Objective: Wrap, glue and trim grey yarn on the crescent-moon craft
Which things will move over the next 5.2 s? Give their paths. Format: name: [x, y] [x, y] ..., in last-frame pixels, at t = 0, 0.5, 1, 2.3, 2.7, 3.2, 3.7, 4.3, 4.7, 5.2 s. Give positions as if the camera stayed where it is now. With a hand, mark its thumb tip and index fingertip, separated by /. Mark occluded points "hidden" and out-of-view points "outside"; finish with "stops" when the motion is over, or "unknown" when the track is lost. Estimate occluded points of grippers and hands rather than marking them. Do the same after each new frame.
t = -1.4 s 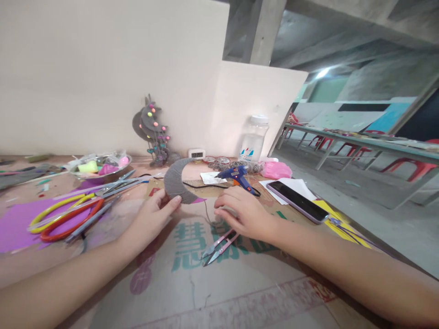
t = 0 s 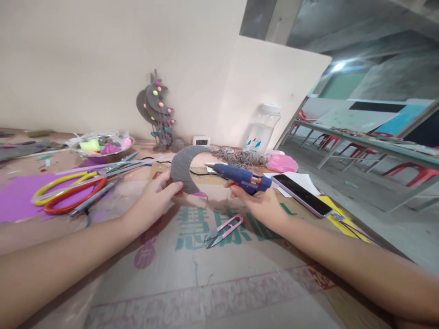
blue hot glue gun: [241, 176] [234, 194] [233, 194] [232, 193] [234, 191] [232, 192] [239, 191] [239, 167] [241, 170] [241, 170]
left hand: [188, 182]/[193, 176] [180, 179]/[184, 180] [180, 178]/[185, 179] [181, 178]/[184, 178] [180, 178]/[183, 179] [180, 178]/[183, 178] [182, 180]/[184, 178] [187, 181]/[189, 181] [189, 183]/[190, 184] [191, 185]/[192, 185]
right hand: [232, 184]/[231, 185] [223, 204]/[229, 201] [223, 202]/[229, 201] [223, 201]/[231, 201] [223, 200]/[229, 199] [223, 201]/[231, 200] [228, 197]/[234, 196] [241, 170]/[246, 161] [224, 189]/[225, 172] [214, 202]/[214, 203]

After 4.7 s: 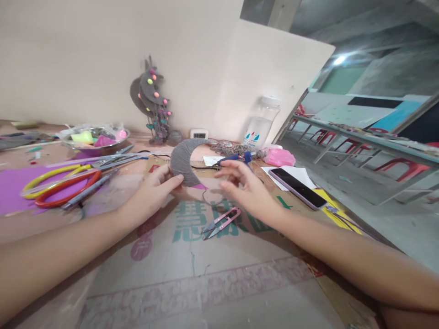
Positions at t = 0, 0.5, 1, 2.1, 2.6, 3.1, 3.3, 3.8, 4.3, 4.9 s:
grey yarn-wrapped crescent moon: [180, 161] [182, 163] [183, 162] [190, 171] [173, 193] [176, 179] [175, 174] [168, 170] [170, 174] [166, 167]
left hand: [187, 176]/[188, 177] [188, 177]/[190, 177] [188, 178]/[190, 176] [194, 188]/[201, 181] [193, 194]/[191, 189] [199, 193]/[200, 184] [194, 184]/[196, 195] [185, 173]/[180, 190] [191, 179]/[184, 195] [180, 170]/[180, 194]
right hand: [222, 182]/[222, 165] [212, 194]/[212, 196] [212, 199]/[217, 189] [219, 183]/[215, 184] [212, 187]/[207, 200] [208, 183]/[211, 193] [206, 185]/[213, 199] [204, 208]/[205, 214] [219, 181]/[215, 189] [249, 162]/[249, 163]

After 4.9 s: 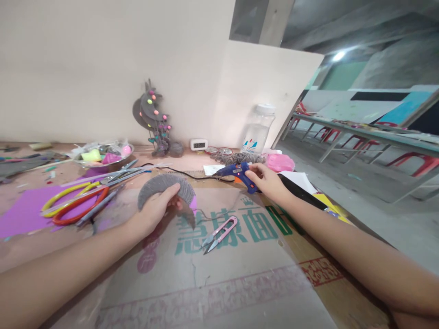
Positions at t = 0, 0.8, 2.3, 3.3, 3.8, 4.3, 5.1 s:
blue hot glue gun: [237, 171] [249, 166] [225, 212] [224, 211] [224, 211] [224, 211] [227, 207]
left hand: [180, 185]/[181, 207] [186, 190]/[182, 209] stops
right hand: [246, 172]/[247, 172] [242, 177]/[240, 183] [219, 222]/[225, 218] [218, 223]/[226, 218] [218, 223]/[226, 218] [218, 223]/[226, 218] [219, 216]/[230, 214]

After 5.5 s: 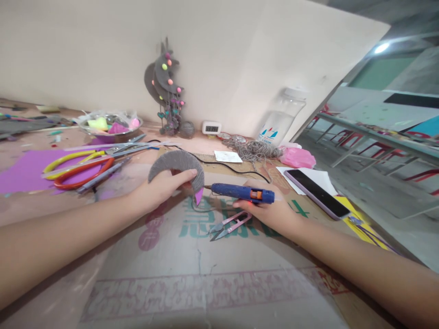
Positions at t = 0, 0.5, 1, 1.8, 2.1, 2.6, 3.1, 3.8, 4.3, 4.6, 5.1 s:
blue hot glue gun: [242, 193] [262, 162] [243, 146] stops
right hand: [232, 202]/[243, 202] [256, 169]/[254, 180] [240, 150]/[244, 153] [206, 208]/[205, 214] [215, 174]/[216, 181] [218, 178]/[216, 183] [213, 187]/[215, 178] [212, 188]/[212, 192] [212, 187]/[213, 190] [215, 180]/[212, 190] [205, 198]/[204, 199]

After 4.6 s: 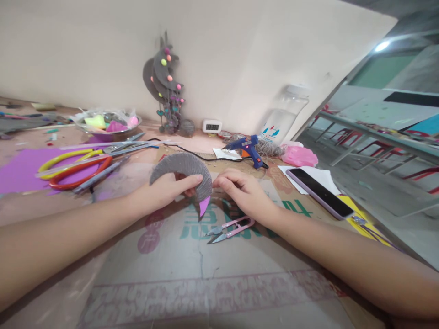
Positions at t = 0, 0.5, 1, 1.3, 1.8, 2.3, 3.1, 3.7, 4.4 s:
grey yarn-wrapped crescent moon: [182, 164] [182, 163] [177, 157] [180, 159] [181, 160] [172, 153] [176, 155] [179, 161] [181, 162]
left hand: [203, 175]/[191, 192] [204, 175]/[192, 193] [199, 167]/[193, 187] [200, 170]/[195, 183] [201, 171]/[201, 177] [191, 159]/[185, 178] [196, 165]/[191, 187] [200, 172]/[198, 183] [201, 171]/[192, 192]
right hand: [217, 180]/[214, 190] [206, 198]/[206, 199] [209, 192]/[207, 198] [206, 192]/[208, 200] [209, 194]/[209, 200] [218, 185]/[217, 193] [218, 193]/[219, 205] [209, 192]/[205, 191] [241, 156]/[238, 168]

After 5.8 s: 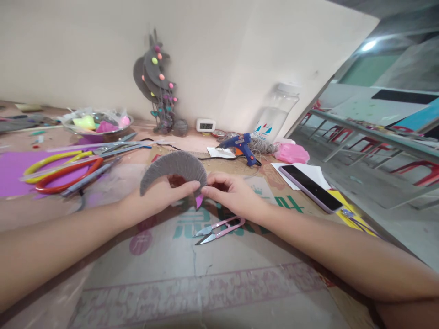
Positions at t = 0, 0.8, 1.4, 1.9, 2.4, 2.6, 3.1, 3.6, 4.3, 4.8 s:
left hand: [201, 183]/[196, 191] [197, 176]/[190, 195] [196, 174]/[189, 194] [196, 175]/[190, 194] [197, 175]/[190, 194] [196, 175]/[189, 193] [197, 175]/[190, 194] [197, 175]/[189, 194] [199, 177]/[193, 192] [196, 169]/[192, 190]
right hand: [202, 190]/[203, 195] [221, 166]/[220, 173] [220, 166]/[221, 171] [222, 169]/[222, 166] [221, 172]/[221, 168] [221, 174]/[220, 172] [220, 171]/[216, 165] [217, 175]/[219, 170] [203, 187]/[202, 187] [232, 157]/[229, 153]

